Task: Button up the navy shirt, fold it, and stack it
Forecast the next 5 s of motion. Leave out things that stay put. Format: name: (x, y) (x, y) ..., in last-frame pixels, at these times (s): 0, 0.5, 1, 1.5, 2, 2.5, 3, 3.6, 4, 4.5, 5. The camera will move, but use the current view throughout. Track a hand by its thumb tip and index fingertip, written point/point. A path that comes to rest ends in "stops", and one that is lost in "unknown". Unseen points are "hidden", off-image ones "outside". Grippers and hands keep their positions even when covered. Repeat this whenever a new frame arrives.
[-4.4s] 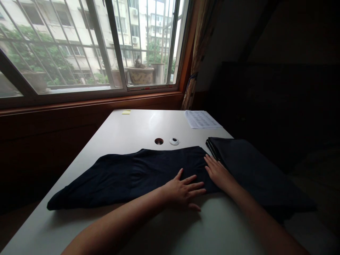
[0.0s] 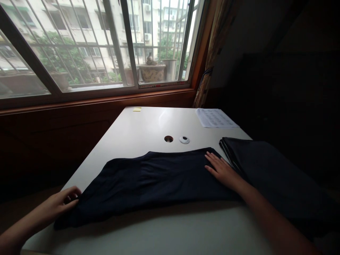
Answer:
left hand: (79, 200)/(79, 198) (113, 164)/(113, 156) (112, 160)/(111, 161) (103, 161)/(103, 159) (83, 198)/(81, 196) (117, 179)/(121, 167) (139, 174)/(142, 161) (173, 215)/(181, 193) (167, 220)/(175, 194) (164, 222)/(173, 195) (169, 181)/(170, 166)
right hand: (207, 167)/(205, 156) (162, 156)/(158, 152) (150, 154)/(149, 154) (150, 155)/(150, 153) (149, 153)/(150, 153) (154, 161)/(150, 154) (199, 162)/(197, 152) (181, 176)/(179, 163) (198, 181)/(196, 165) (212, 178)/(212, 163) (177, 171)/(177, 157)

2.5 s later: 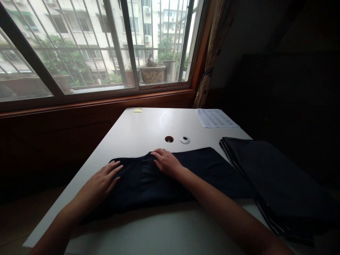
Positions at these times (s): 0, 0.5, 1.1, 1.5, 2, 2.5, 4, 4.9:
left hand: (119, 178)/(123, 167) (141, 173)/(143, 161) (174, 213)/(182, 191) (168, 219)/(176, 193) (166, 220)/(173, 193) (170, 180)/(171, 166) (175, 221)/(184, 197) (138, 178)/(140, 164)
right hand: (155, 161)/(151, 154) (199, 161)/(198, 152) (182, 176)/(180, 162) (198, 180)/(197, 165) (212, 178)/(213, 163) (178, 171)/(178, 157) (214, 179)/(214, 165) (184, 165)/(183, 153)

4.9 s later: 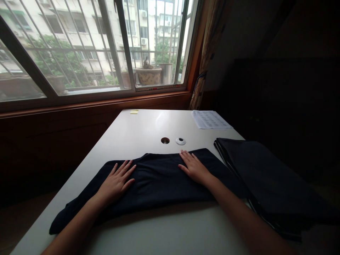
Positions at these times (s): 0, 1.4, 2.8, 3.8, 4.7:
left hand: (133, 181)/(136, 166) (101, 159)/(102, 148) (165, 207)/(169, 187) unknown
right hand: (179, 166)/(179, 154) (199, 160)/(200, 151) (173, 190)/(169, 174) (237, 199)/(238, 190) (226, 174)/(230, 163)

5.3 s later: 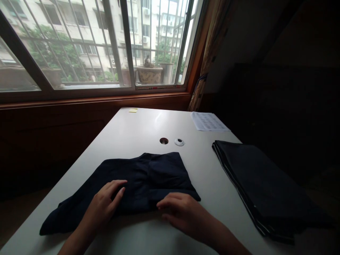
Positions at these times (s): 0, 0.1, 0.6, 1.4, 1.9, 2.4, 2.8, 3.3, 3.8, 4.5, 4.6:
navy shirt: (142, 184) (143, 184) (143, 183) (143, 188) (140, 192) (146, 195) stops
left hand: (124, 190)/(127, 183) (122, 198)/(126, 187) (122, 209)/(132, 209) (117, 215)/(125, 223) (101, 223)/(112, 225) (107, 227)/(120, 220) (122, 195)/(129, 180) (118, 191)/(123, 175) (112, 189)/(117, 174) (157, 227)/(168, 205) (156, 227)/(167, 204)
right hand: (167, 217)/(158, 210) (178, 202)/(170, 190) (203, 196)/(194, 190) (205, 186)/(201, 163) (212, 182)/(206, 171) (244, 201)/(242, 185) (224, 191)/(222, 187) (226, 189)/(223, 182) (241, 201)/(234, 189) (198, 197)/(201, 179) (205, 201)/(209, 183)

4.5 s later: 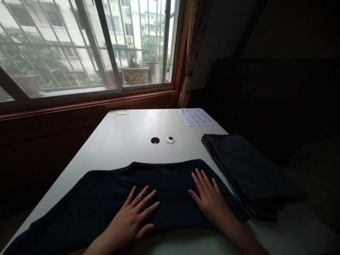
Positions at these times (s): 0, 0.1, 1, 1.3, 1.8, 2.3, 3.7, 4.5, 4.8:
navy shirt: (139, 197) (139, 197) (139, 197) (139, 197) (142, 198) (143, 197) (141, 190) (140, 180) (140, 179)
left hand: (152, 228)/(161, 204) (151, 227)/(160, 204) (129, 194)/(134, 178) (129, 186)/(135, 174) (135, 166)/(137, 167) (138, 163)/(140, 162) (144, 177)/(149, 165) (138, 168)/(141, 157) unknown
right hand: (191, 191)/(192, 174) (198, 194)/(200, 176) (211, 200)/(211, 181) (213, 197)/(211, 180) (197, 165)/(197, 167) (205, 161)/(201, 159) (214, 182)/(209, 176) (207, 174)/(206, 165) (201, 169)/(200, 161)

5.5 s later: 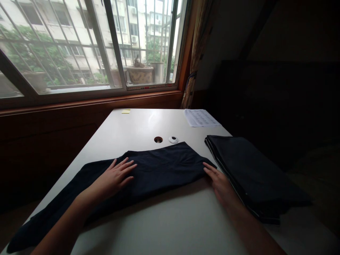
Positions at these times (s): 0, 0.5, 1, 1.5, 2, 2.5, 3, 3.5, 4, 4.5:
navy shirt: (140, 178) (146, 175) (122, 186) (120, 187) (142, 183) (164, 182) (165, 182) (166, 179) (165, 184) (163, 185)
left hand: (131, 178)/(136, 166) (71, 202)/(78, 186) (65, 200)/(76, 188) (75, 198)/(81, 189) (108, 207)/(109, 190) (138, 187)/(142, 184) (150, 163)/(147, 162) (154, 178)/(159, 161) (136, 172)/(147, 168) (135, 188)/(151, 184)
right hand: (205, 167)/(202, 161) (215, 145)/(214, 141) (101, 230)/(97, 229) (159, 187)/(164, 168) (182, 160)/(179, 156) (198, 160)/(193, 150) (184, 189)/(177, 189) (183, 176)/(178, 172) (175, 209)/(165, 204) (178, 227)/(167, 210)

